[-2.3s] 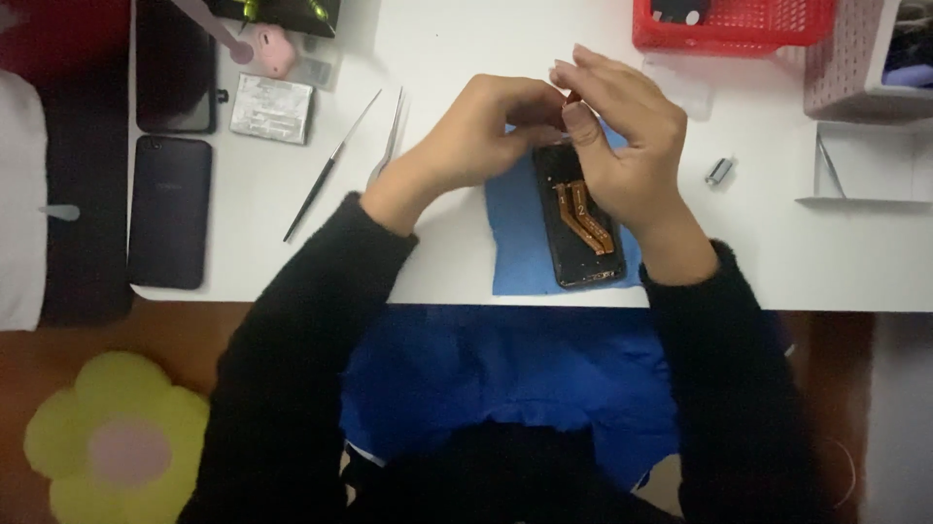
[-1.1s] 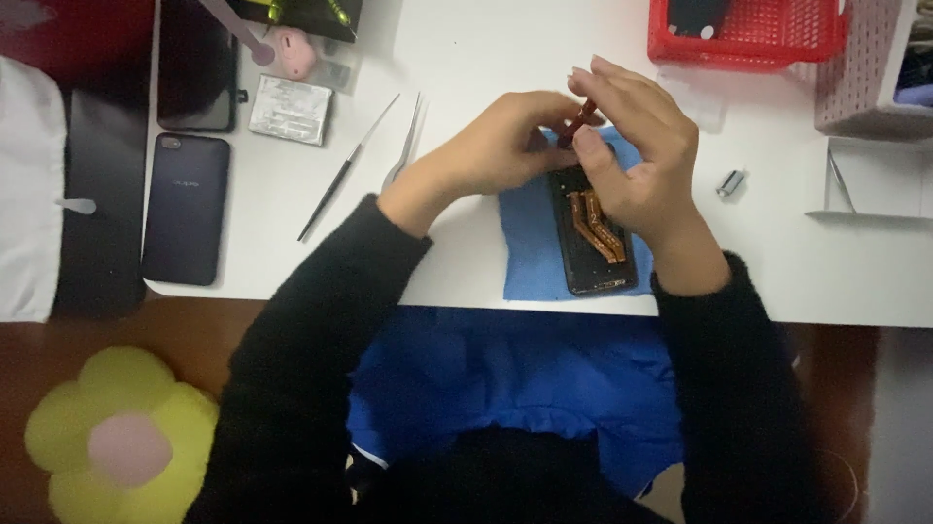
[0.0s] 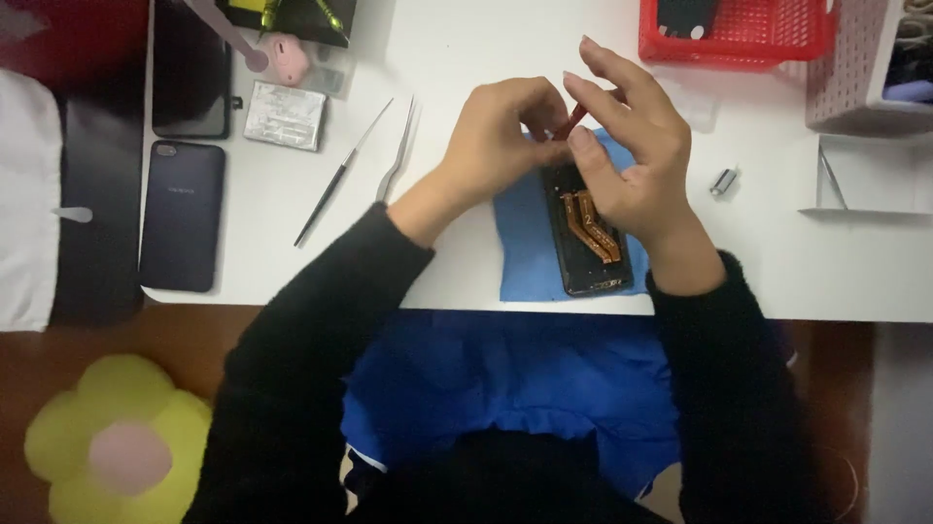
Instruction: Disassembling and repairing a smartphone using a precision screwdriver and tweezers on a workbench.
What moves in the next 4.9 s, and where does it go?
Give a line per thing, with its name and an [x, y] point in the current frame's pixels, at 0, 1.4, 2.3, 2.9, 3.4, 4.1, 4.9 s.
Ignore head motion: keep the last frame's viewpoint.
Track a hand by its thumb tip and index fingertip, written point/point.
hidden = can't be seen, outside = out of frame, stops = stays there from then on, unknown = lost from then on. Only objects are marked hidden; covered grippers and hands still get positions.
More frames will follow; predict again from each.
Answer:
left hand: [576, 148]/[563, 131] [578, 148]/[585, 130] [577, 153]/[577, 137] [576, 151]/[582, 127] [578, 152]/[576, 136] [567, 150]/[588, 125] [552, 158]/[568, 142]

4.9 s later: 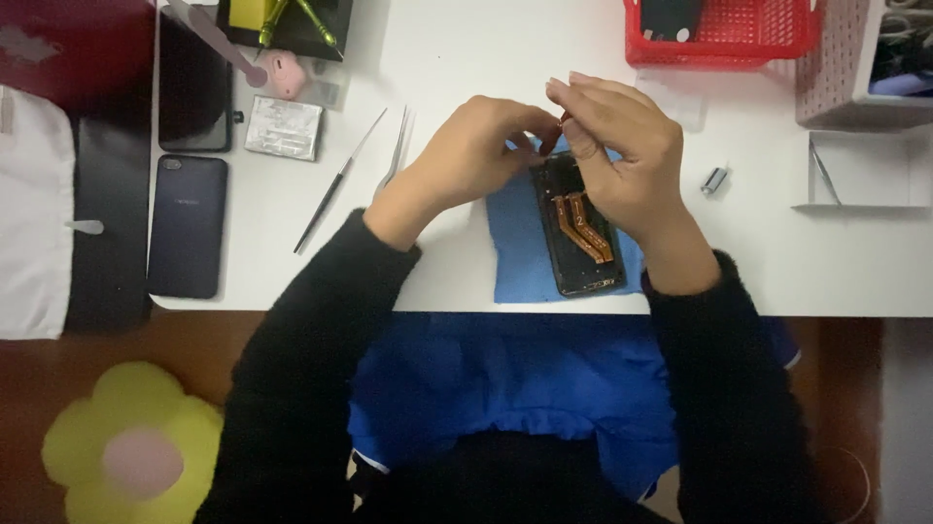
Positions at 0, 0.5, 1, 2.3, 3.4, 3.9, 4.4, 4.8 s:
red precision screwdriver: [558, 128] [563, 124] [574, 125] [705, 118] [762, 156] [757, 158] [762, 160] [752, 162]
left hand: [541, 159]/[556, 144] [554, 162]/[543, 146] [536, 156]/[542, 145] [534, 134]/[532, 146] [550, 135]/[537, 136] [558, 131]/[539, 136] [576, 109]/[532, 142] [565, 136]/[554, 135]
right hand: [567, 118]/[553, 91] [575, 115]/[565, 76] [581, 104]/[591, 66] [735, 91]/[770, 58] [819, 132]/[844, 100] [819, 131]/[837, 103] [820, 135]/[836, 104] [814, 132]/[827, 104]

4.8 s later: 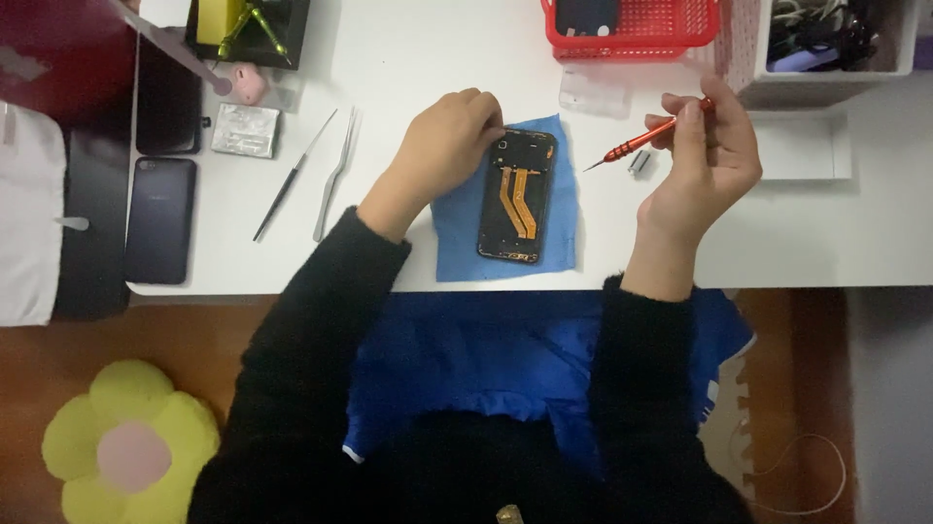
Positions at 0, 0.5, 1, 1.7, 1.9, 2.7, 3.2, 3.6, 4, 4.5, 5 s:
red precision screwdriver: [649, 137] [639, 137] [551, 64] [505, 104] stops
left hand: [500, 127]/[492, 128] [503, 126]/[495, 127] [493, 126]/[493, 125] [481, 127]/[492, 135] [489, 133]/[501, 138] [508, 119]/[504, 118] [505, 121]/[502, 120] [511, 133]/[495, 127] [513, 129]/[505, 109] [522, 126]/[505, 104] [517, 136]/[511, 100]
right hand: [695, 105]/[703, 79] [677, 103]/[684, 80] [553, 19]/[547, 4] [498, 65]/[493, 40] [497, 65]/[488, 44] [499, 63]/[492, 50] [494, 70]/[487, 52] [498, 70]/[484, 50] [491, 75]/[480, 57] [494, 70]/[483, 49] [496, 70]/[486, 47]

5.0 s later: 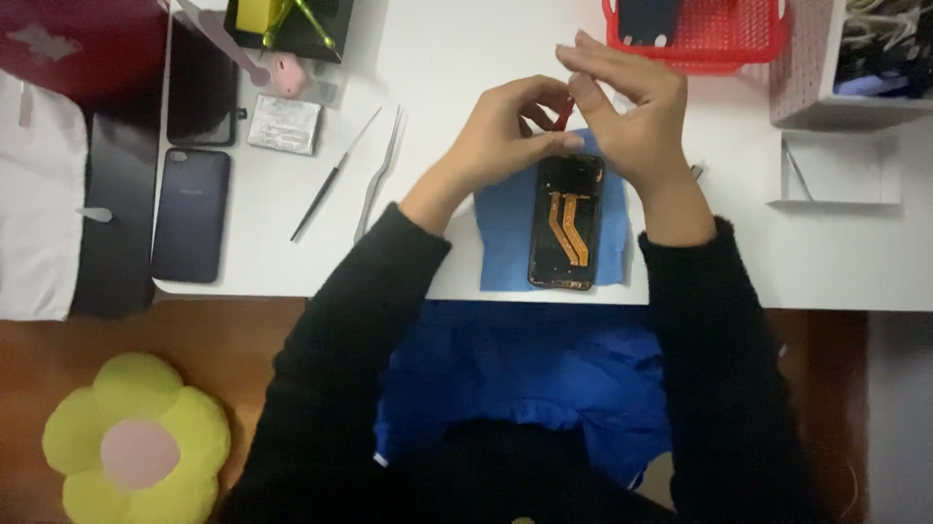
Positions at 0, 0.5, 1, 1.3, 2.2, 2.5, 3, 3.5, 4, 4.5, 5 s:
red precision screwdriver: [567, 106] [562, 112] [583, 97] [602, 88] [620, 79] [665, 60] [658, 67] [664, 62] [706, 55] [743, 48] [677, 69]
left hand: [578, 146]/[571, 108] [571, 131]/[559, 118] [551, 132]/[555, 125] [543, 144]/[542, 145] [542, 140]/[544, 147] [544, 147]/[549, 149] [537, 149]/[547, 151] [550, 147]/[554, 155] [608, 110]/[598, 112] [621, 119]/[615, 107] [568, 234]/[572, 151]
right hand: [569, 78]/[560, 54] [563, 82]/[559, 44] [595, 55]/[597, 19] [625, 42]/[624, 7] [643, 32]/[639, 22] [708, 9]/outside [706, 13]/[699, 11] [710, 9]/[706, 2] unknown

